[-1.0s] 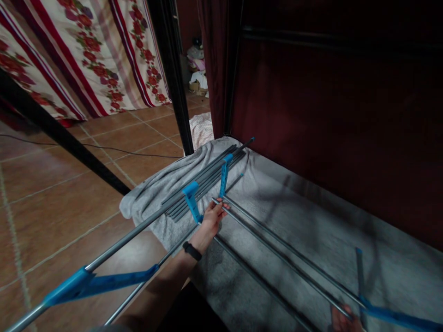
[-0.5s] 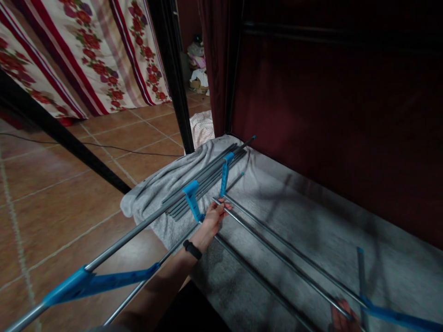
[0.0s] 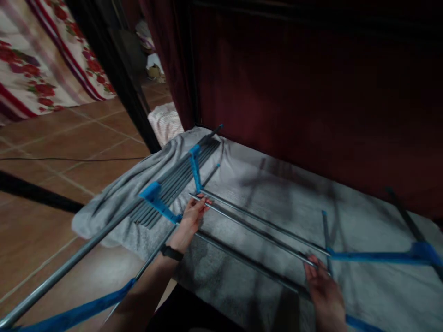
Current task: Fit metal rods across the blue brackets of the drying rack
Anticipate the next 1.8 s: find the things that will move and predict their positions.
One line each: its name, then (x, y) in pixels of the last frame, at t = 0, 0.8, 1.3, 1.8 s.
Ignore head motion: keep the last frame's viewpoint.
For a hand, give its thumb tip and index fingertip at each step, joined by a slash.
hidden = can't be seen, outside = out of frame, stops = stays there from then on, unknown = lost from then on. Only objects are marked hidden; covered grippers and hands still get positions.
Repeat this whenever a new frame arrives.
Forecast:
silver metal rod: (252, 229) (245, 222) stops
right hand: (316, 269)/(318, 266) (330, 270)/(330, 270) (328, 265)/(324, 267) (323, 266)/(324, 264)

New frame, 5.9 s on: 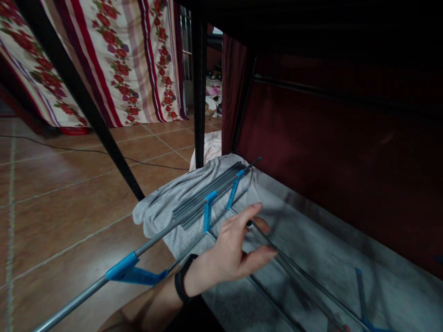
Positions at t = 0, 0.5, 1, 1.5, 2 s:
silver metal rod: (294, 274) (284, 261) (278, 260) (267, 248) (266, 245)
left hand: (272, 253)/(260, 203) (240, 205)/(235, 202) (246, 231)/(245, 227) (247, 234)/(249, 230) (247, 232)/(249, 230)

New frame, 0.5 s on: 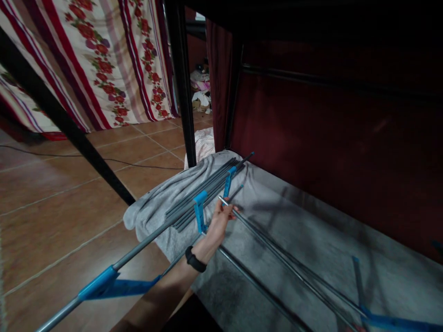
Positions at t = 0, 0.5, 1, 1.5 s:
silver metal rod: (280, 257) (276, 255) (264, 244) (263, 241)
left hand: (234, 203)/(229, 200) (243, 228)/(241, 224) (244, 231)/(245, 227) (243, 229)/(245, 227)

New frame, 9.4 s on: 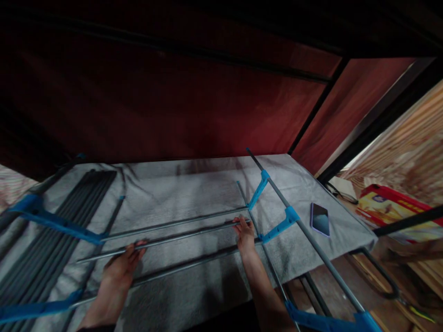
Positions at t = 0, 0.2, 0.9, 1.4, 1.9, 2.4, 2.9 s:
right hand: (241, 216)/(243, 220) (241, 217)/(243, 220) (240, 219)/(243, 222) (241, 218)/(243, 220) (246, 219)/(244, 220) (250, 220)/(246, 222) (241, 220)/(244, 221)

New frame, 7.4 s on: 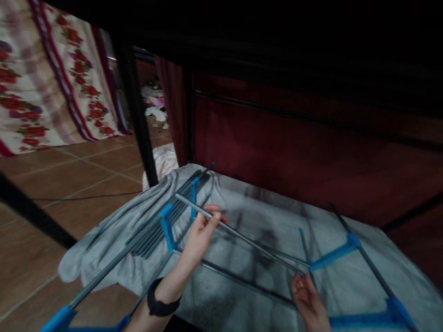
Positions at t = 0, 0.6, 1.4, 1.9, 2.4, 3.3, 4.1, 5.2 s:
silver metal rod: (239, 235) (236, 232) (257, 243) (278, 248) (260, 245) (246, 244) (246, 245) (319, 251)
left hand: (222, 214)/(218, 212) (232, 233)/(231, 230) (223, 234)/(224, 229) unknown

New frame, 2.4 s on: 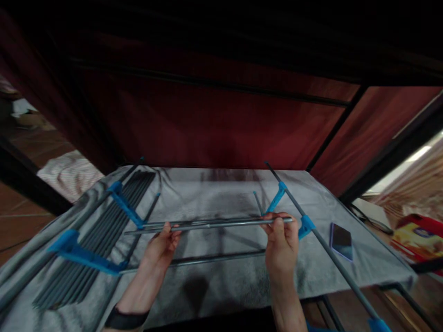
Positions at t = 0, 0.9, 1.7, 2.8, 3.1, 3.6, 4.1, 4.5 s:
silver metal rod: (206, 226) (202, 229) (202, 230) (254, 207) (237, 226) (221, 234) stops
left hand: (170, 226)/(168, 226) (192, 230)/(191, 226) (201, 227)/(194, 227) (221, 222)/(234, 210) (216, 234)/(231, 222) (193, 239)/(197, 239) (180, 243)/(183, 244) (178, 243)/(183, 242)
right hand: (277, 218)/(277, 218) (236, 225)/(238, 225) (234, 227)/(237, 228) (242, 225)/(245, 221) (245, 225)/(247, 219) (249, 228)/(250, 229) (254, 230)/(256, 229) (255, 230)/(258, 230)

